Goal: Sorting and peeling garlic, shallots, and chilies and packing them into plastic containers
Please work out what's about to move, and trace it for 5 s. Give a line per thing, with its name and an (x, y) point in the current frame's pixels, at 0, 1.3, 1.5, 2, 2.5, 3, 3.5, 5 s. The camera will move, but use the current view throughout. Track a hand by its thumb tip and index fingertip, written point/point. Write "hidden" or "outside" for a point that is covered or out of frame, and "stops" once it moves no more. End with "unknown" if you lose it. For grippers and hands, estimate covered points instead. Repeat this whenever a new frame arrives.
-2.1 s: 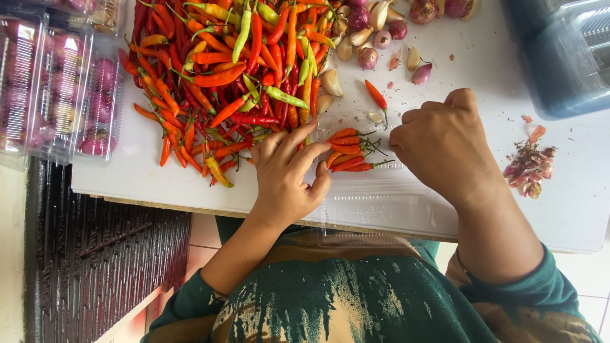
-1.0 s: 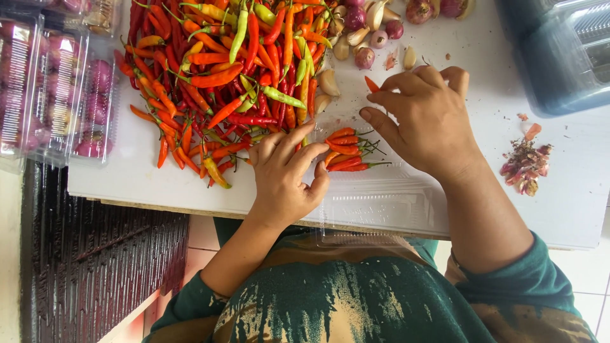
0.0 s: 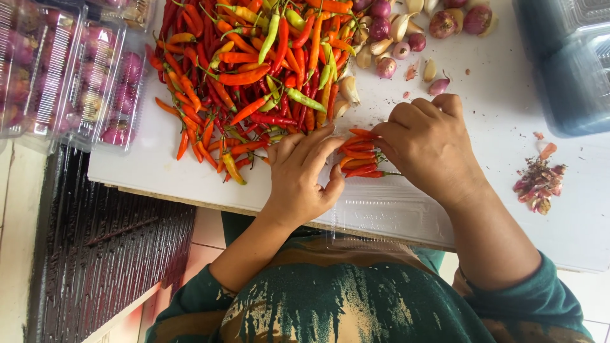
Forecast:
left hand: (334, 168)/(342, 142) (335, 167)/(344, 143) (336, 167)/(343, 139) (336, 167)/(341, 140) (339, 160)/(338, 153) (261, 115)/(254, 100) (248, 122)/(246, 112) (283, 65)/(264, 70)
right hand: (374, 133)/(380, 131) (371, 148)/(376, 134) (372, 146)/(381, 129) (370, 140)/(373, 128) (378, 116)/(372, 114) (384, 114)/(376, 104) (377, 112)/(370, 102) (371, 118)/(368, 112)

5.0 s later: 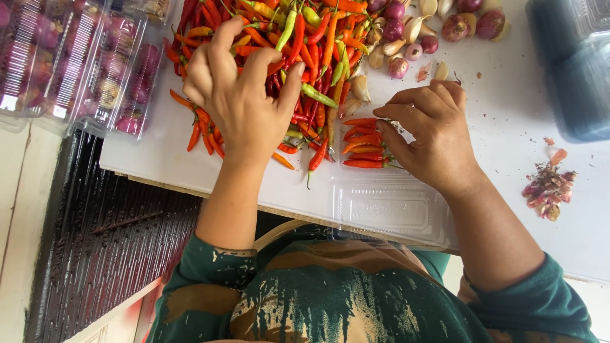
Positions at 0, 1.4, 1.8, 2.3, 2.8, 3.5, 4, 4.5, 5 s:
small red chili: hidden (367, 135) (361, 133) (369, 133) (408, 129) (397, 129) (398, 115) (401, 113) (415, 118)
slender orange chili: hidden hidden hidden hidden hidden hidden hidden (348, 35) (396, 33)
left hand: (297, 62)/(278, 66) (340, 136)/(338, 133) (339, 139)/(338, 130) (343, 141)/(344, 127) (344, 141)/(342, 126) (341, 135)/(346, 113) (335, 64)/(318, 49) (330, 64)/(329, 44) (360, 61)/(369, 49)
right hand: (380, 118)/(377, 111) (381, 134)/(386, 130) (376, 133)/(376, 126) (385, 126)/(385, 120) (422, 129)/(419, 127) (409, 135)/(414, 131) (407, 120)/(409, 120) (406, 118)/(409, 112) (412, 102)/(412, 95)

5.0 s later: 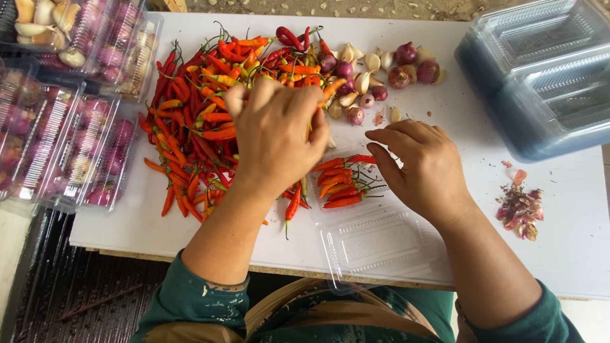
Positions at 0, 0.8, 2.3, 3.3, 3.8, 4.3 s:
slender orange chili: (331, 90) (371, 140) (376, 166) stops
left hand: (316, 114)/(319, 103) (360, 154)/(359, 151) (378, 150)/(365, 144) (377, 172)/(371, 165) (357, 170)/(350, 167) (350, 157)/(350, 165)
right hand: (371, 144)/(369, 138) (379, 143)/(382, 139) (375, 159)/(384, 151) (391, 147)/(387, 141) (389, 176)/(383, 174) (405, 158)/(394, 152)

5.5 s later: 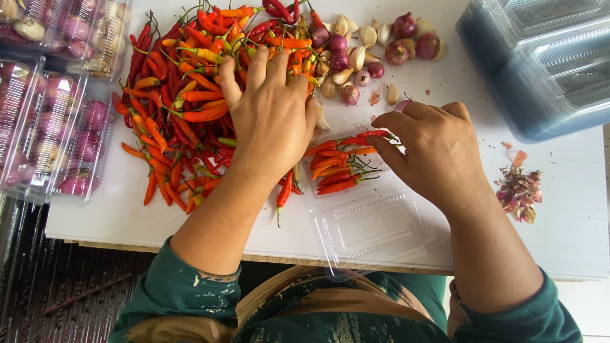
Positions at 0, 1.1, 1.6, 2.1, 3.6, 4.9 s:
short red-orange chili: hidden (370, 143) (376, 162) stops
orange chili with green stem: hidden hidden hidden hidden (374, 146) (362, 150)
left hand: (310, 100)/(302, 94) (377, 148)/(371, 136) (356, 156)/(358, 151) (350, 150)/(352, 153) (377, 153)/(363, 146) (302, 115)/(304, 124)
right hand: (372, 137)/(378, 126) (377, 138)/(384, 121) (397, 158)/(388, 156) (388, 162)/(384, 164) (385, 147)/(380, 143) (376, 141)/(373, 134)

